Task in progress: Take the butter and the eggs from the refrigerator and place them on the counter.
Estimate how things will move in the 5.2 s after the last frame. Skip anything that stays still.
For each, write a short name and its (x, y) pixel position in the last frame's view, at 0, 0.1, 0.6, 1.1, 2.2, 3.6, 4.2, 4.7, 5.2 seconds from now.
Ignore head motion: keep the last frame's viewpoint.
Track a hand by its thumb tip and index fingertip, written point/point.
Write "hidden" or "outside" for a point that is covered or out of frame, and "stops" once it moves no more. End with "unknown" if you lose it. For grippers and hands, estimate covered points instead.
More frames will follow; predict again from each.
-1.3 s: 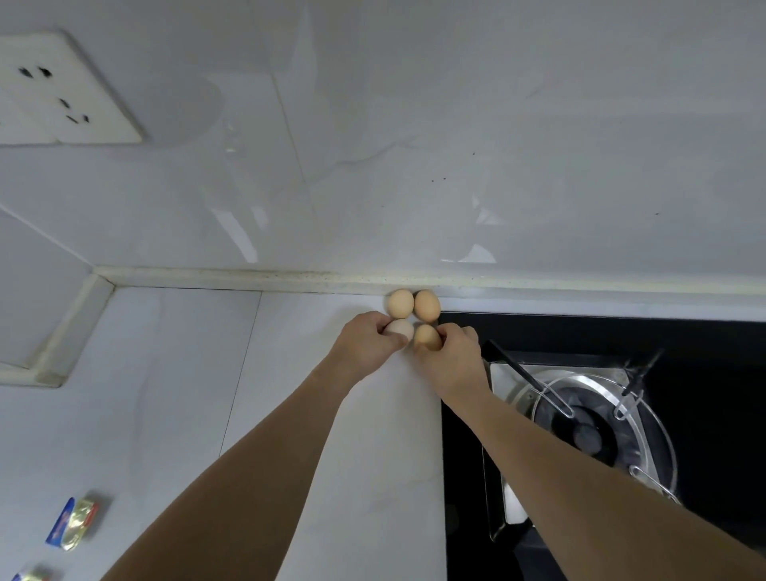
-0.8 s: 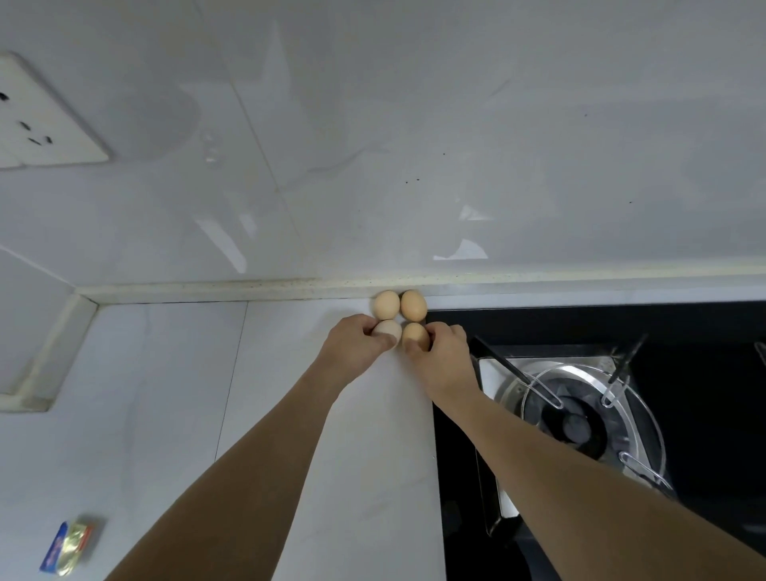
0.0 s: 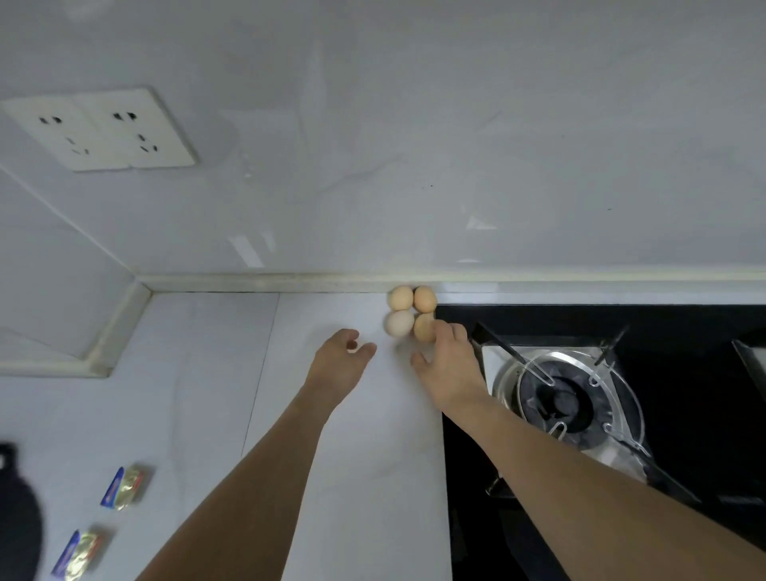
small blue and gold butter pack: (77, 556) (77, 556) (77, 556) (88, 546) (256, 437) (395, 368) (399, 355) stops
small blue and gold butter pack: (123, 488) (123, 488) (123, 488) (123, 488) (339, 428) (426, 366) (426, 354) stops
left hand: (372, 341)/(355, 330) (354, 359)/(339, 341) (182, 496)/(173, 464) (56, 575)/(37, 564) (237, 455)/(239, 443) (390, 375)/(377, 353) (397, 364)/(381, 342) (392, 365)/(380, 340) (295, 400)/(287, 372)
right hand: (416, 349)/(429, 327) (402, 360)/(412, 331) (245, 465)/(251, 413) (134, 514)/(118, 474) (337, 437)/(339, 408) (427, 375)/(445, 356) (425, 362)/(449, 347) (428, 364)/(450, 349) (364, 403)/(382, 366)

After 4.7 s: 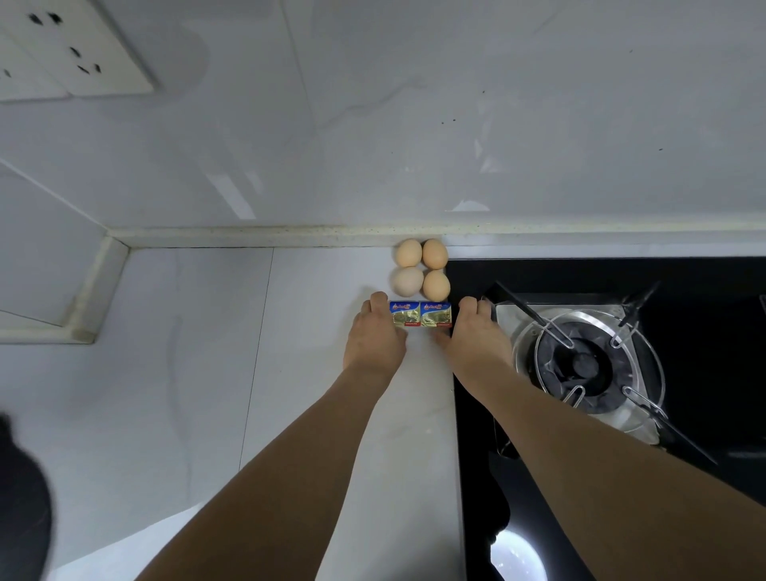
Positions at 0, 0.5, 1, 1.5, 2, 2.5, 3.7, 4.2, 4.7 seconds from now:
white bowl with orange-handled whisk: outside outside outside outside outside outside (272, 334) (334, 292) (347, 268)
left hand: (399, 328)/(386, 301) (299, 373)/(288, 342) (37, 473)/(21, 439) outside outside outside (206, 357)/(203, 374) unknown
right hand: (438, 326)/(462, 310) (373, 374)/(391, 333) (136, 437)/(137, 383) outside outside outside (320, 370)/(316, 370) (360, 329)/(357, 330) (368, 303)/(370, 304)

